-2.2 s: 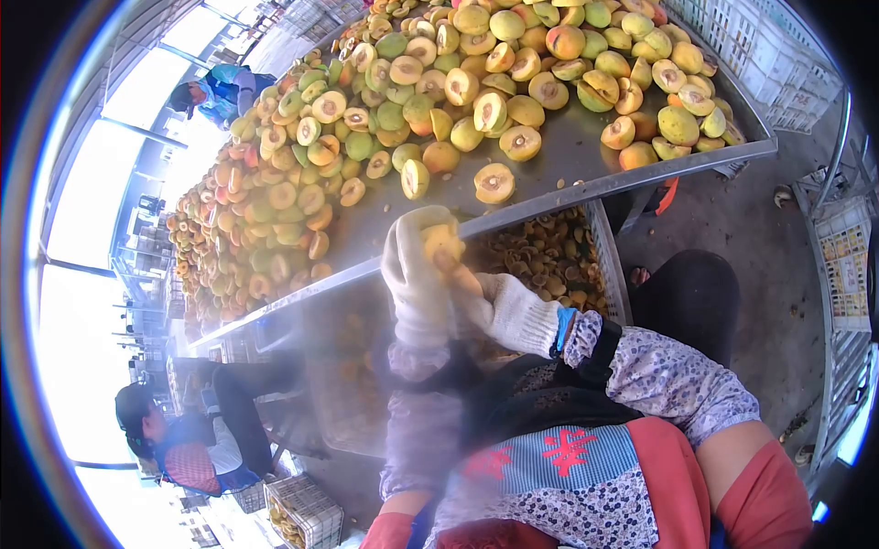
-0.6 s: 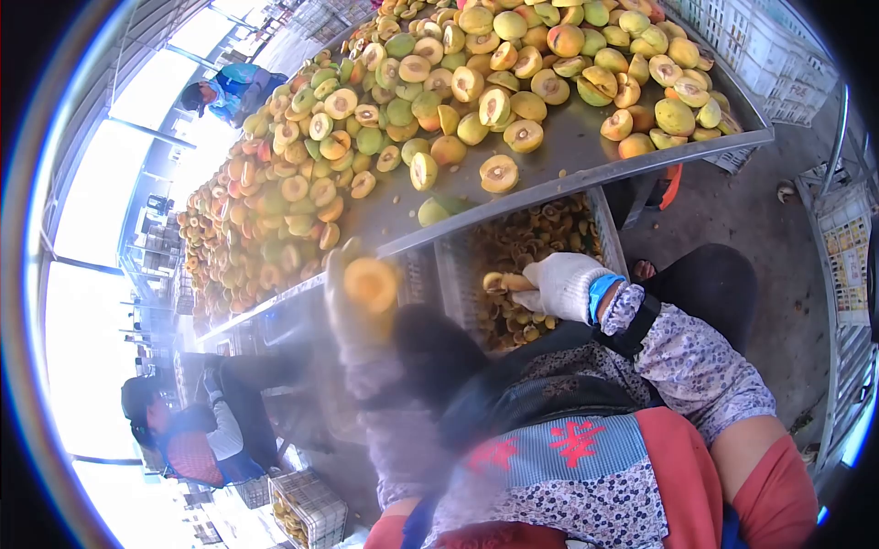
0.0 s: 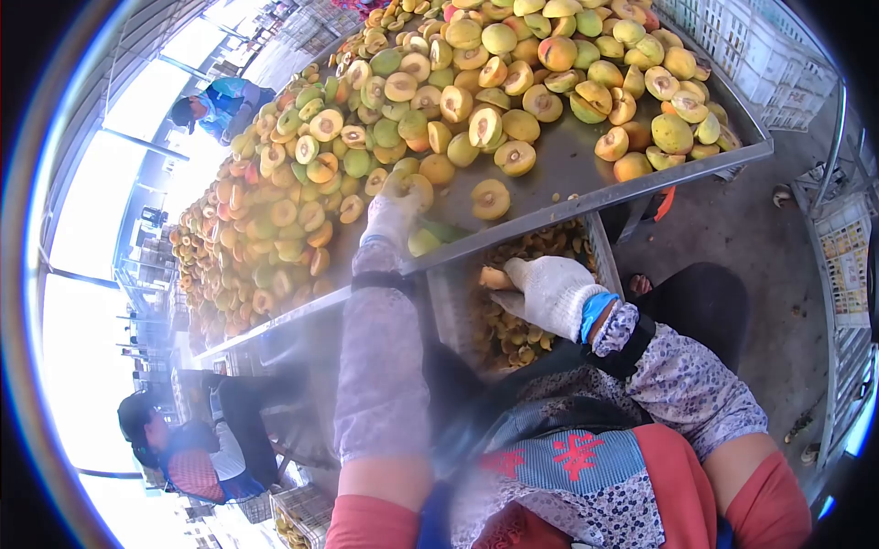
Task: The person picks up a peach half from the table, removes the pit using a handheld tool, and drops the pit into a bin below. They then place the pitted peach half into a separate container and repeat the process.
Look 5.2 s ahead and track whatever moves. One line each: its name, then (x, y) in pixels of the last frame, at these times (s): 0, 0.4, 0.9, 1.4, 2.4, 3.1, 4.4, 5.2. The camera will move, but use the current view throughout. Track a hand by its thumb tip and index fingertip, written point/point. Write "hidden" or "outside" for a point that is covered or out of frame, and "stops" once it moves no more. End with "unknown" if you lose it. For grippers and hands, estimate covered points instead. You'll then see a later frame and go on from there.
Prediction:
wooden-handled pitting tool: (493, 279) (479, 238) (473, 259) (469, 271) (453, 302) (462, 307) (468, 315) (492, 313)
yellow peach half: (418, 192) (421, 208) (437, 250) (429, 272) (426, 284) (436, 287) (453, 295) hidden
left hand: (423, 187)/(398, 178) (400, 208)/(404, 192) (421, 246)/(418, 222) (393, 239)/(423, 233) (384, 260)/(417, 251) (398, 259)/(438, 251) (444, 260)/(470, 266) (296, 319)/(297, 321)
right hand: (501, 293)/(519, 287) (481, 259)/(486, 245) (475, 276)/(494, 270) (473, 291)/(491, 283) (448, 333)/(455, 353) (452, 328)/(463, 355) (467, 328)/(487, 366) (488, 338)/(504, 342)

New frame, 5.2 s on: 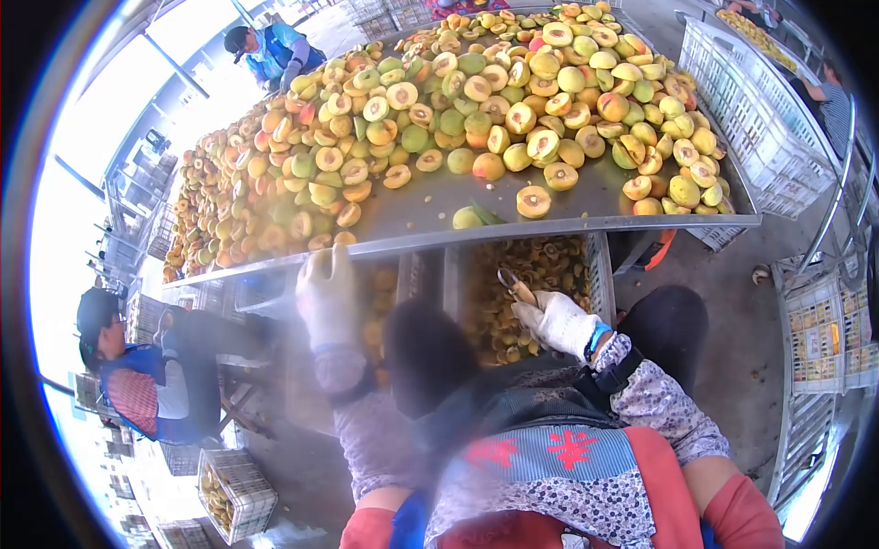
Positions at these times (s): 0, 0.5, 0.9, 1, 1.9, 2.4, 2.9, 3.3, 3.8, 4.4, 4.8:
wooden-handled pitting tool: (519, 291) (560, 225) (518, 235) (514, 236) (515, 266) (516, 272) (509, 286) (512, 287) (520, 296) (555, 232) (529, 253)
yellow-green peach half: (468, 218) (469, 194) (488, 213) (491, 220) (499, 247) (502, 247) (499, 259) (503, 265) hidden hidden hidden
yellow peach half: (533, 202) (533, 202) (533, 202) (533, 202) (533, 202) (533, 202) (533, 202) (533, 202) (533, 202) (540, 207) (511, 232)
green leaf: (488, 214) (473, 189) (460, 167) (470, 181) (567, 213) stops
left hand: (339, 246)/(331, 253) (484, 197)/(465, 189) (469, 174)/(500, 190) (466, 177)/(509, 192) (482, 215)/(509, 221) (482, 210)/(507, 209) (509, 232)/(518, 230) (494, 225)/(513, 216) (406, 210)/(389, 210) (537, 177)/(544, 183) (491, 200)/(522, 206)
right hand: (514, 310)/(520, 322) (549, 238)/(551, 263) (516, 253)/(520, 243) (510, 254)/(518, 247) (507, 282)/(512, 280) (505, 286)/(506, 293) (507, 297)/(523, 331) (513, 298)/(532, 334) (521, 311)/(529, 313) (552, 248)/(555, 244) (530, 267)/(540, 269)

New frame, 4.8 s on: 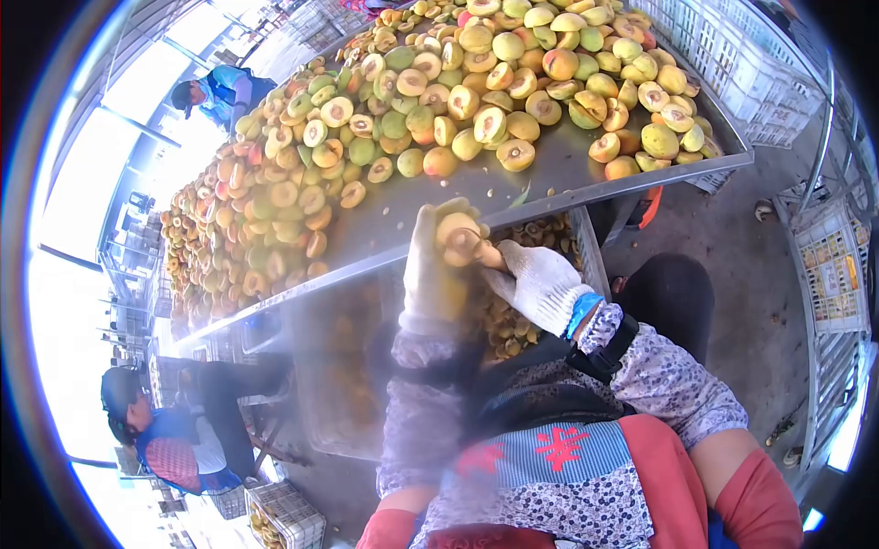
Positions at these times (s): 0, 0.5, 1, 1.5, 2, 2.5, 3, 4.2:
wooden-handled pitting tool: (486, 254) (482, 277) (479, 278) (480, 291) (473, 295) (483, 302) (492, 279) (488, 260)
yellow peach half: (457, 237) (461, 255) (456, 259) (462, 262) (463, 269) (445, 268) hidden hidden
red-blushed peach half: (439, 162) (439, 162) (439, 162) (439, 162) (439, 162) (439, 162) (439, 162) (462, 245)
left hand: (424, 211)/(465, 206) (450, 231)/(469, 231) (444, 235)/(465, 234) (428, 236)/(464, 234) (432, 230)/(458, 228) (410, 225)/(434, 217) (350, 245)/(334, 226) (439, 213)/(474, 223)
right hand: (490, 270)/(504, 268) (475, 293)/(476, 288) (478, 299)/(481, 293) (468, 304)/(464, 313) (469, 307)/(483, 345) (479, 322)/(490, 312) (495, 298)/(511, 291) (490, 275)/(509, 271)

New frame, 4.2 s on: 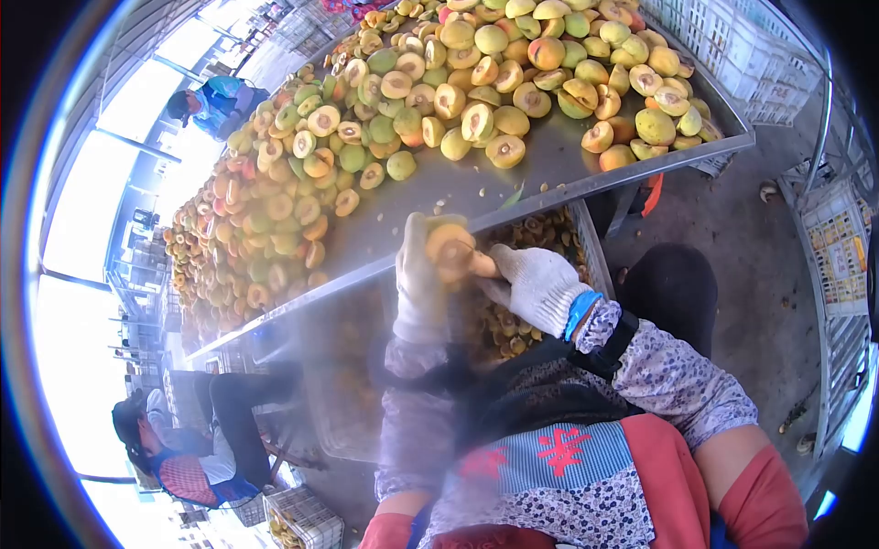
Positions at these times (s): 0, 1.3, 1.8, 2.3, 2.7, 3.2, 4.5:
wooden-handled pitting tool: (479, 264) (469, 295) (468, 300) (470, 312) (461, 307) (501, 283) (443, 234)
red-blushed peach half: (450, 251) (452, 271) (447, 275) (438, 284) (441, 275) (331, 344) hidden
yellow-orange peach half: (372, 176) (372, 176) (372, 176) (372, 176) (372, 176) (372, 176) (415, 224)
left hand: (423, 221)/(462, 228) (415, 232)/(458, 247) (414, 234)/(449, 253) (402, 246)/(428, 257) (399, 237)/(432, 247) (302, 312)/(303, 306) (373, 200)/(403, 193)
right hand: (482, 279)/(502, 274) (461, 312)/(475, 329) (454, 316)/(475, 347) (467, 333)/(464, 327) (462, 328)/(479, 359) (501, 303)/(520, 294) (445, 251)/(455, 239)

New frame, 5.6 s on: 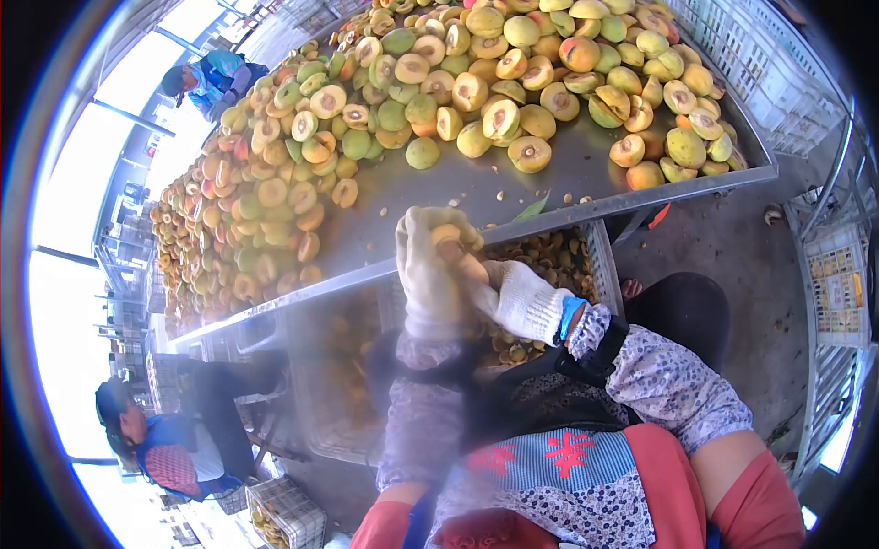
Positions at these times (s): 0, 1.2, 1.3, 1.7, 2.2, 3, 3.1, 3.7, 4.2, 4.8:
wooden-handled pitting tool: (470, 266) (480, 279) (477, 280) (485, 274) (487, 308) (508, 252) (510, 235) (495, 256) (482, 274) (487, 284)
yellow-orange peach half: (446, 243) (459, 254) (458, 251) (461, 253) (413, 265) hidden hidden hidden hidden hidden
green peach half: (422, 152) (422, 152) (422, 152) (422, 152) (422, 152) (431, 147) (424, 169) (472, 240) (457, 253) (470, 257)
left hand: (431, 216)/(450, 219) (434, 217)/(464, 225) (432, 220)/(462, 222) (436, 215)/(468, 218) (382, 229)/(408, 217) (446, 161)/(418, 146) (444, 170)/(425, 171) (441, 210)/(475, 206) (433, 220)/(465, 229) (452, 215)/(481, 223)
right hand: (462, 285)/(467, 293) (468, 297)/(470, 295) (465, 296)/(464, 303) (474, 295)/(492, 298) (476, 326)/(497, 343) (512, 265)/(524, 266) (513, 254)/(525, 252) (489, 274)/(490, 269) (472, 295)/(474, 299) (477, 304)/(495, 338)

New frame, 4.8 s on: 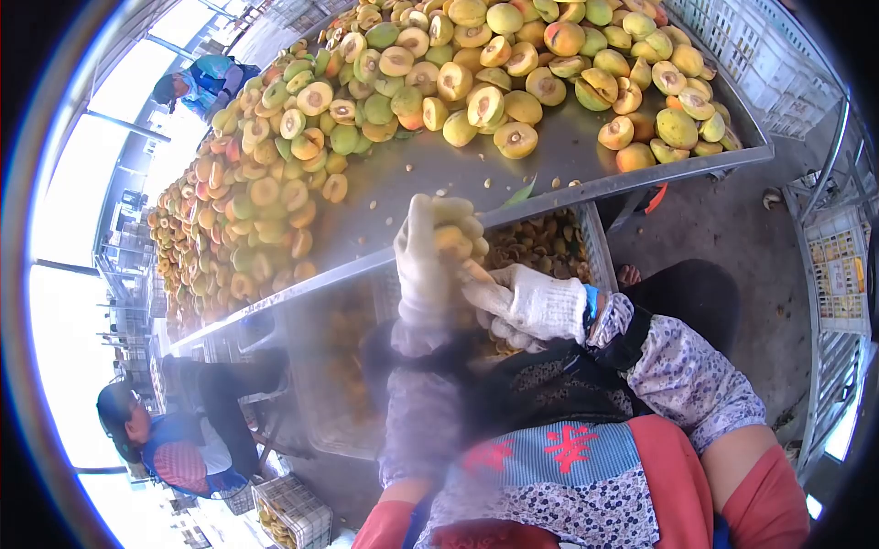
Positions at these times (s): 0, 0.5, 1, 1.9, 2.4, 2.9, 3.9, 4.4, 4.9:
wooden-handled pitting tool: (472, 272) (483, 303) (522, 247) (486, 232) (478, 251) (479, 265) (476, 274) (467, 275) (463, 283)
green peach half: (452, 244) (341, 279) hidden hidden hidden hidden hidden hidden hidden
yellow peach half: (515, 140) (515, 140) (515, 140) (461, 216) (446, 237) (456, 248) (455, 252) (449, 253) (447, 258)
left hand: (432, 203)/(465, 210) (313, 247)/(325, 237) (502, 132)/(477, 128) (422, 185)/(456, 182) (412, 202)/(446, 202) (437, 213)/(468, 224) (446, 218)/(467, 225) (428, 215)/(459, 227) (408, 216)/(437, 228)
right hand: (463, 292)/(483, 327) (485, 319)/(494, 310) (523, 263)/(544, 259) (487, 251)/(495, 246) (479, 267)/(495, 265) (477, 287)/(488, 279) (466, 293)/(470, 288) (464, 287)/(476, 331) (465, 291)/(483, 342)

